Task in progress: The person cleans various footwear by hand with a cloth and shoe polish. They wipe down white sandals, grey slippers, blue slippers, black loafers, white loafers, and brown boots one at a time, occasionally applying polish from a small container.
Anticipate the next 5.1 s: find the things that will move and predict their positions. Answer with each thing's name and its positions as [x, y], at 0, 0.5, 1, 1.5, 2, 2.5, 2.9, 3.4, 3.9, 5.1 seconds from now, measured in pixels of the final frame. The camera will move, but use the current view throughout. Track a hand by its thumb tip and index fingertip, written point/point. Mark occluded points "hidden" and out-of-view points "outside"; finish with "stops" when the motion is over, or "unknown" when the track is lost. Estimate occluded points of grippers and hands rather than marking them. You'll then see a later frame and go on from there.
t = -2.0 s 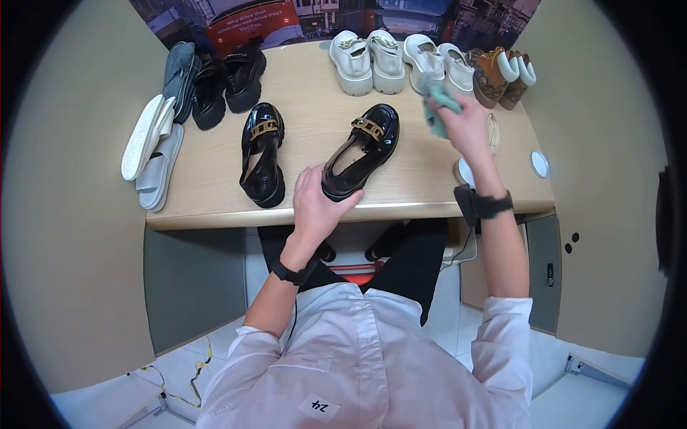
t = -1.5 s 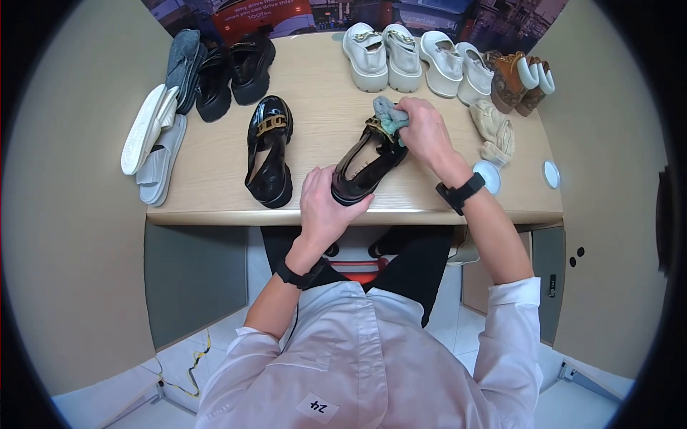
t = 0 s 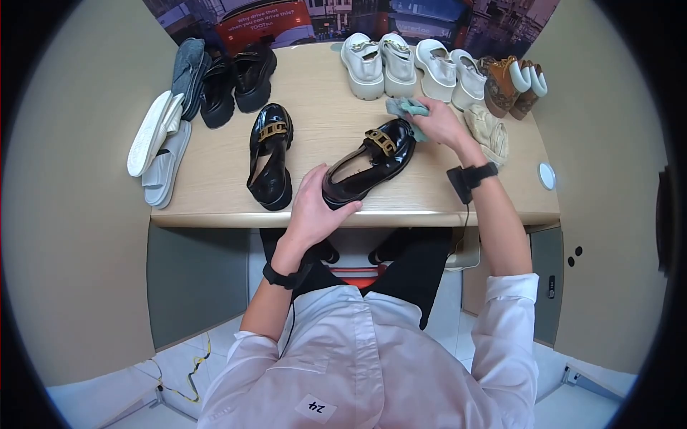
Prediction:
black loafer with gold chain: [370, 163] [367, 165] [347, 165] [358, 153] [360, 151] [362, 150] [358, 147] [359, 152] stops
green and grey cloth: [408, 113] [440, 182] [439, 192] [428, 190] [370, 196] [367, 189] [373, 180] [393, 173] [392, 137] [399, 94]
left hand: [356, 204]/[325, 164] [333, 180]/[310, 150] [379, 223]/[324, 177] [383, 218]/[324, 170] [360, 211]/[322, 167] [355, 207]/[321, 164] [357, 205]/[317, 162] stops
right hand: [407, 115]/[407, 108] [433, 182]/[436, 178] [437, 189]/[431, 179] [422, 190]/[422, 178] [375, 212]/[378, 187] [378, 208]/[378, 188] [386, 189]/[383, 172] [385, 172]/[396, 171] [384, 150]/[396, 146] [392, 96]/[397, 92]

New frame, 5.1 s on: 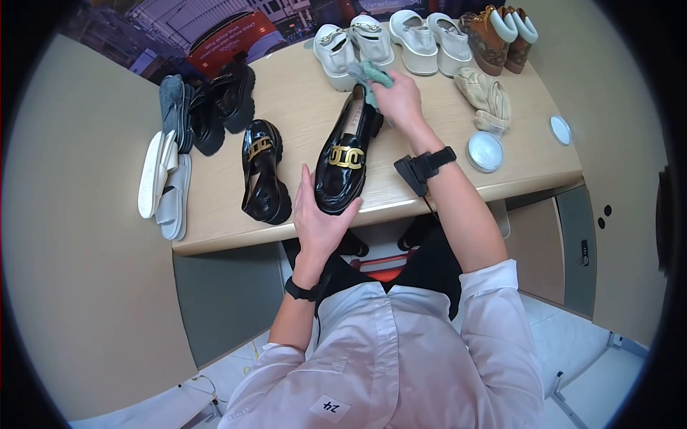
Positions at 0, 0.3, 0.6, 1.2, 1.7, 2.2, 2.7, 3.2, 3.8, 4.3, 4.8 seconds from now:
black loafer with gold chain: [348, 150] [349, 150] [345, 154] [348, 149] [348, 149] [349, 149] [350, 149] [350, 150] [354, 165] [370, 155] [311, 107]
black loafer with gold chain: [264, 172] [264, 172] [264, 172] [264, 172] [264, 172] [264, 172] [264, 172] [264, 172] [264, 172] [263, 170] [267, 125]
green and grey cloth: [370, 78] [394, 74] [364, 101] [389, 94] [442, 131] [462, 182] [439, 117] [427, 133] stops
left hand: [358, 203]/[301, 167] [356, 200]/[301, 165] [356, 202]/[303, 165] [356, 202]/[302, 167] [356, 201]/[304, 167] [355, 201]/[306, 166] [355, 202]/[304, 167] [327, 241]/[296, 220] [281, 232]/[235, 208] [288, 215]/[239, 192] [290, 162]/[255, 146]
right hand: [367, 81]/[373, 76] [389, 78]/[398, 79] [365, 114]/[376, 103] [385, 95]/[397, 92] [438, 134]/[446, 127] [467, 187]/[462, 173] [450, 136]/[451, 111] [393, 125]/[377, 76] [398, 157]/[378, 119] [410, 173]/[419, 138] [314, 144]/[344, 121]

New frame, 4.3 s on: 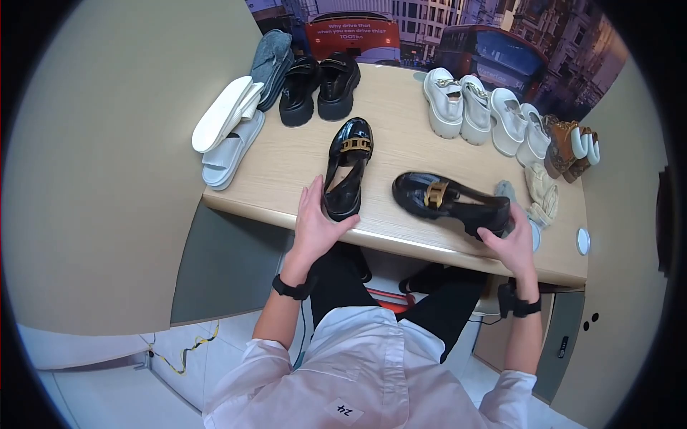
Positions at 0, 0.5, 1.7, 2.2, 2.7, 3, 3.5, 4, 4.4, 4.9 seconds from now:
black loafer with gold chain: [451, 203] [415, 136] [404, 95] stops
black loafer with gold chain: [348, 168] [368, 130] [374, 96] stops
green and grey cloth: [505, 193] [505, 193] [505, 193] [505, 193] [505, 193] [505, 193] [505, 193] [511, 206] [548, 205] [555, 242]
white loafer with gold buckle: [443, 103] [443, 103] [443, 103] [444, 97] [443, 106] [441, 129] [422, 173] [409, 174] stops
white loafer with gold buckle: [474, 109] [474, 109] [474, 109] [476, 104] [475, 113] [476, 136] [468, 178] stops
left hand: [357, 220]/[318, 176] [379, 174]/[349, 143] [422, 143]/[403, 115] [461, 129]/[436, 103] [461, 141]/[436, 112] [458, 171]/[434, 137] [429, 225]/[406, 177] [410, 224]/[384, 179] stops
right hand: [480, 232]/[495, 207] [410, 170]/[441, 164] [484, 105]/[500, 109] [463, 118]/[498, 110] [466, 128]/[502, 118] [465, 155]/[503, 141] [461, 213]/[501, 192] [506, 218]/[529, 201] [552, 214]/[560, 201] [566, 225]/[584, 221]

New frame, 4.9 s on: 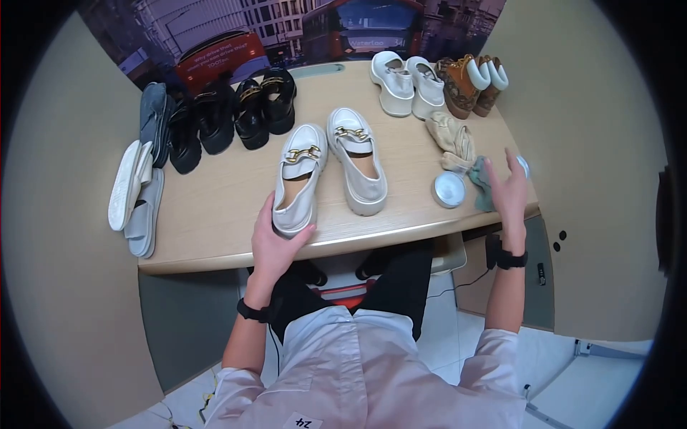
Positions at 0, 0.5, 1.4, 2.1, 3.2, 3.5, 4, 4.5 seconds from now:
white loafer with gold buckle: [299, 179] [300, 180] [279, 193] [272, 190] [268, 198] stops
white loafer with gold buckle: [357, 160] [358, 155] [374, 149] stops
beige cloth: [452, 140] [452, 140] [452, 140] [462, 104] [330, 152] [322, 164] [311, 202] [304, 214]
left hand: [309, 228]/[271, 195] [311, 227]/[272, 195] [263, 244]/[245, 204] [263, 231]/[238, 200] [259, 233]/[238, 201] stops
right hand: [486, 162]/[508, 149] [350, 202]/[398, 149] [447, 133]/[471, 113] [464, 107]/[470, 94] [344, 145]/[334, 128] [331, 165]/[326, 143] [309, 217]/[316, 187] [302, 216]/[316, 200]

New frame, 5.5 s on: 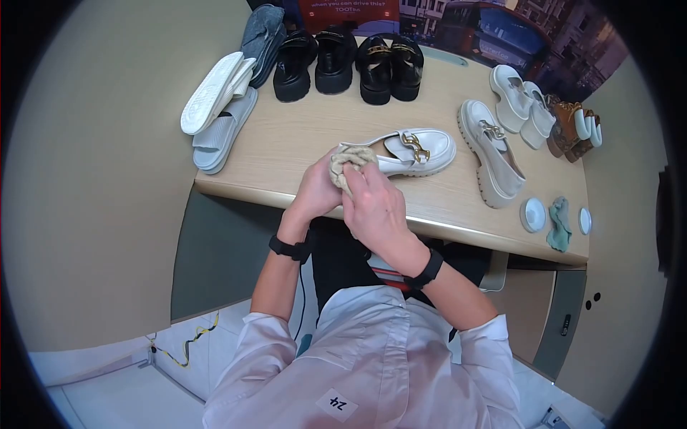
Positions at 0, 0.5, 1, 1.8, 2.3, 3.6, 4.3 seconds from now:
beige cloth: [351, 165] [446, 93] [449, 178] [438, 195] [393, 211] [434, 126] [440, 125]
left hand: [363, 183]/[357, 153] [362, 193]/[353, 151] [352, 164]/[336, 151] [409, 212]/[357, 161] [392, 221]/[357, 158] [388, 209]/[356, 149] unknown
right hand: [350, 193]/[347, 168] [456, 101]/[449, 78] [457, 167]/[453, 160] [446, 207]/[448, 178] [406, 236]/[392, 217] [446, 144]/[438, 128] [442, 140]/[440, 125]

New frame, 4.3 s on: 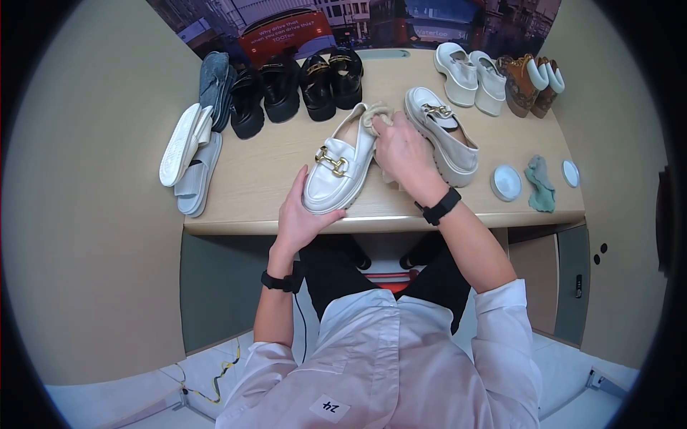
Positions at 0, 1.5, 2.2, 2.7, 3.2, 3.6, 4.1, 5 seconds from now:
white loafer with gold buckle: hidden [343, 166] [323, 162] [321, 169] [311, 167] stops
white loafer with gold buckle: [442, 135] [442, 135] [442, 135] [442, 135] [442, 135] [442, 135] [449, 136] [415, 166]
beige cloth: [377, 122] [394, 125] [386, 170] [370, 222] [322, 238] [498, 204] [476, 181] [441, 134]
right hand: [382, 136]/[378, 123] [398, 117]/[397, 93] [385, 157]/[384, 142] [368, 222]/[372, 192] [324, 248]/[323, 212] [505, 196]/[503, 176] [481, 171]/[479, 158] [452, 137]/[438, 121]

